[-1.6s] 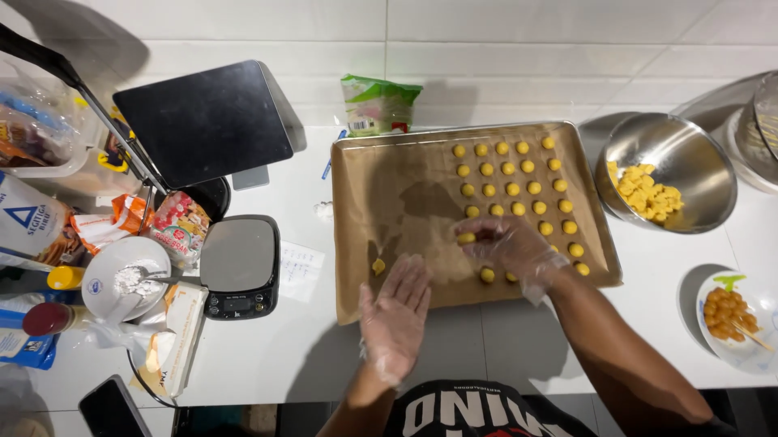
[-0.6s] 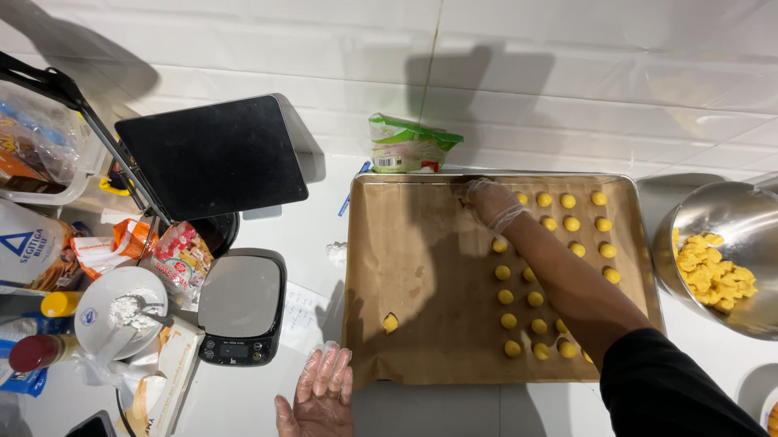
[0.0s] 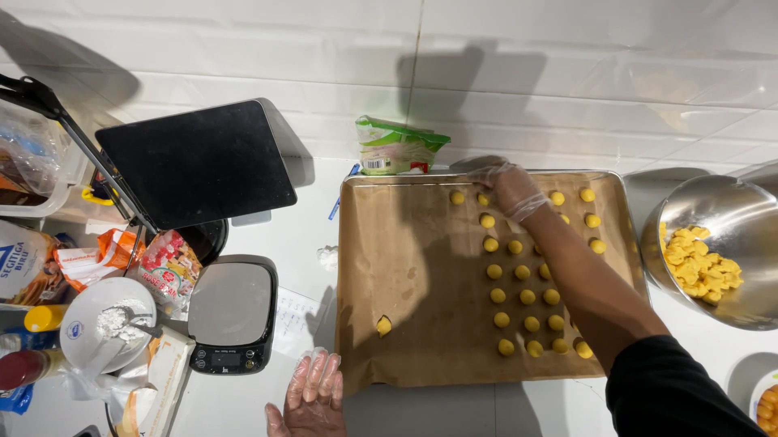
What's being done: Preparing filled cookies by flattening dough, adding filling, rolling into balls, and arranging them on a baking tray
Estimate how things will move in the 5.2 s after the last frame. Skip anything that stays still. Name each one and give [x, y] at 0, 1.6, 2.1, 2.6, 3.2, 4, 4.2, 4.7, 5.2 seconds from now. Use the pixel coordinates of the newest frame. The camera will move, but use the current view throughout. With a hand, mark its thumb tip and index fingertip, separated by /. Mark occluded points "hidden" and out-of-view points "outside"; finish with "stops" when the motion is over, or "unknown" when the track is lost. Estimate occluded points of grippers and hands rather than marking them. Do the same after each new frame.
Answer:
yellow cookie dough portion: hidden hidden hidden [765, 277] [712, 376] outside outside outside outside
right hand: [477, 188]/[462, 177] [704, 235]/[700, 226] [693, 227]/[683, 227] [757, 287]/[758, 272] outside outside outside outside outside

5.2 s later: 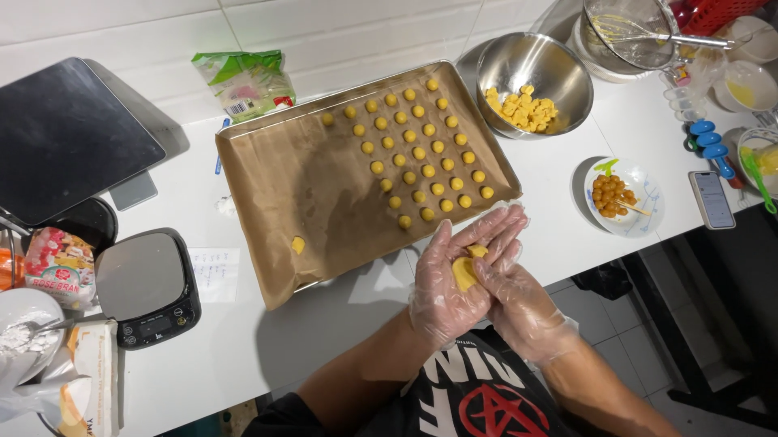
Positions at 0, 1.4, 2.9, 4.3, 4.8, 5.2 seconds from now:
yellow cookie dough portion: [463, 273] [493, 274] [527, 285] [623, 233] [658, 234] [653, 235]
small yellow dough piece: [478, 250] [500, 252] [525, 261] [629, 213] [665, 213] [661, 214]
orange-brown filling ball: hidden hidden hidden [666, 232] [643, 234] [636, 235]
wooden toothpick: [633, 209] [633, 209] [623, 220] [669, 235] [664, 217] [662, 206]
left hand: [448, 219]/[507, 209] [471, 229]/[507, 213] [508, 252]/[513, 225] [587, 198]/[634, 173] [636, 191]/[672, 174] [630, 194]/[669, 175]
right hand: [478, 265]/[454, 253] [654, 234]/[659, 221] [638, 231]/[636, 221] [692, 231]/[687, 230] [654, 247]/[656, 230] [643, 254]/[643, 234]

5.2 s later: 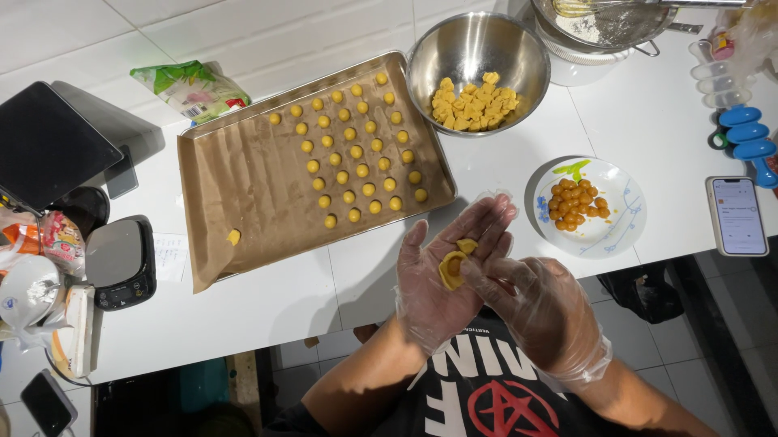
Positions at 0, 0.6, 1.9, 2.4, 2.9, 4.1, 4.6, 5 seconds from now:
yellow cookie dough portion: [452, 271] [445, 277] [326, 304] [273, 305] [216, 314] [237, 299] [254, 280] [255, 280]
small yellow dough piece: [467, 246] [459, 252] [372, 288] [256, 299] hidden hidden hidden hidden
orange-brown filling ball: [453, 267] [445, 273] [326, 300] [273, 301] hidden hidden hidden hidden
wooden toothpick: [573, 229] [598, 210] [571, 220] stops
left hand: [424, 221]/[492, 200] [413, 227]/[480, 206] [289, 259]/[334, 231] [246, 261]/[285, 239] [229, 257]/[263, 241] [212, 249]/[255, 232] [218, 258]/[266, 241] [262, 276]/[269, 258]
right hand: [494, 287]/[468, 265] [612, 211]/[604, 200] [372, 287]/[374, 272] [255, 303]/[251, 286] [192, 320]/[186, 319] [220, 316]/[219, 288] [248, 286]/[255, 263] [233, 292]/[236, 269]

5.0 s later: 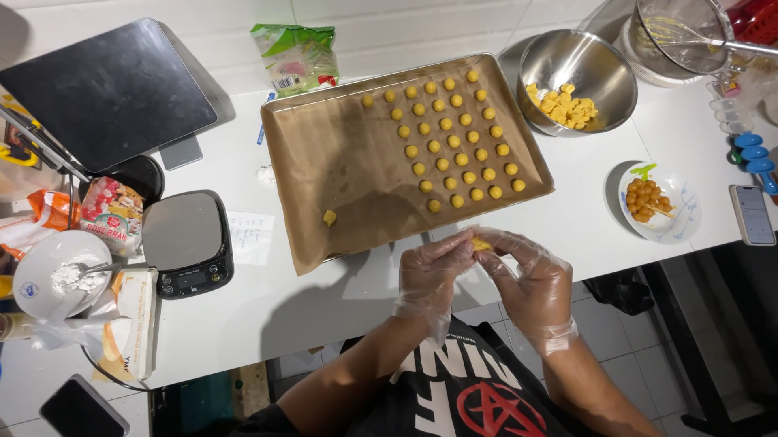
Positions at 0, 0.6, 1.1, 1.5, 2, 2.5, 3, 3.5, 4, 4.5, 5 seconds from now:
yellow cookie dough portion: [479, 245] [473, 240] [478, 244] [483, 249] [490, 247] [498, 245] [493, 260] [473, 261] [451, 284] [472, 283] hidden
left hand: [473, 243]/[471, 227] [476, 239]/[476, 226] [474, 238]/[483, 235] [476, 246]/[482, 241] [481, 242]/[489, 237] [492, 253]/[489, 233] [507, 264]/[506, 252] [435, 218]/[467, 197] [418, 216]/[481, 206] [419, 241]/[459, 196] [433, 245]/[498, 256]
right hand: [471, 254]/[480, 230] [470, 247]/[475, 241] [478, 251]/[484, 247] [484, 258]/[491, 243] [479, 255]/[482, 247] [497, 251]/[502, 236] [503, 259]/[499, 249] [461, 275]/[471, 251] [454, 292]/[450, 280] [452, 312]/[433, 216] [425, 331]/[417, 250]

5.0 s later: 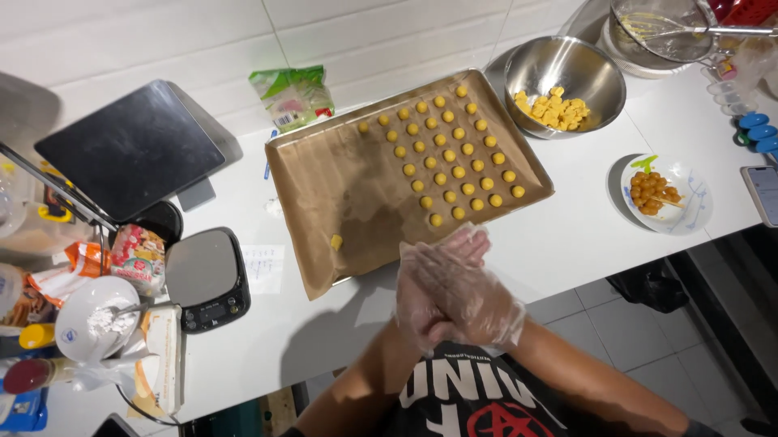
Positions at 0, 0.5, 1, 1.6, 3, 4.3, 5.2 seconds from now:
left hand: [426, 257]/[491, 261] [422, 240]/[502, 243] [415, 223]/[487, 224] [422, 208]/[482, 202] [449, 294]/[436, 192] [417, 203]/[444, 208] [416, 219]/[462, 200]
right hand: [428, 341]/[413, 263] [454, 323]/[426, 231] [436, 312]/[430, 229] [440, 304]/[425, 215] [429, 344]/[396, 231] [452, 320]/[403, 200] [433, 325]/[428, 192]

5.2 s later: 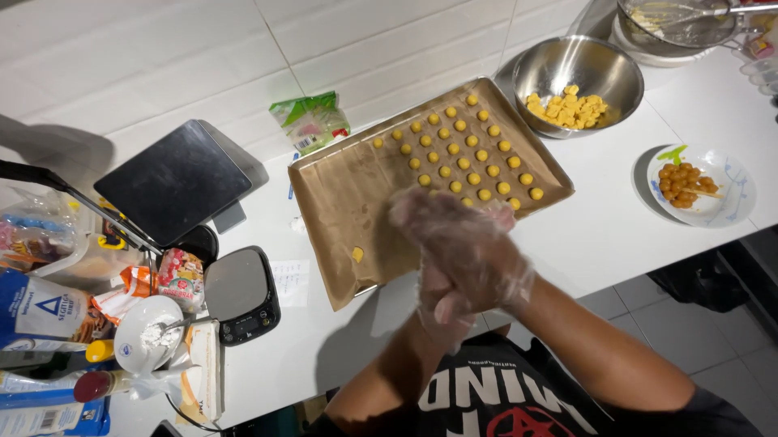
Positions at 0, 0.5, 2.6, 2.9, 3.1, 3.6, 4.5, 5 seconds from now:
left hand: [424, 234]/[468, 213] [362, 232]/[440, 194] [526, 216]/[608, 179] [510, 200]/[589, 165] [592, 209]/[627, 187] [632, 247]/[643, 226] [519, 281]/[439, 189] [422, 200]/[472, 172]
right hand: [444, 335]/[433, 208] [440, 348]/[425, 233] [600, 287]/[536, 202] [699, 268]/[632, 258] [641, 330]/[541, 257] [601, 297]/[517, 216] [511, 303]/[457, 204] [468, 292]/[415, 207]

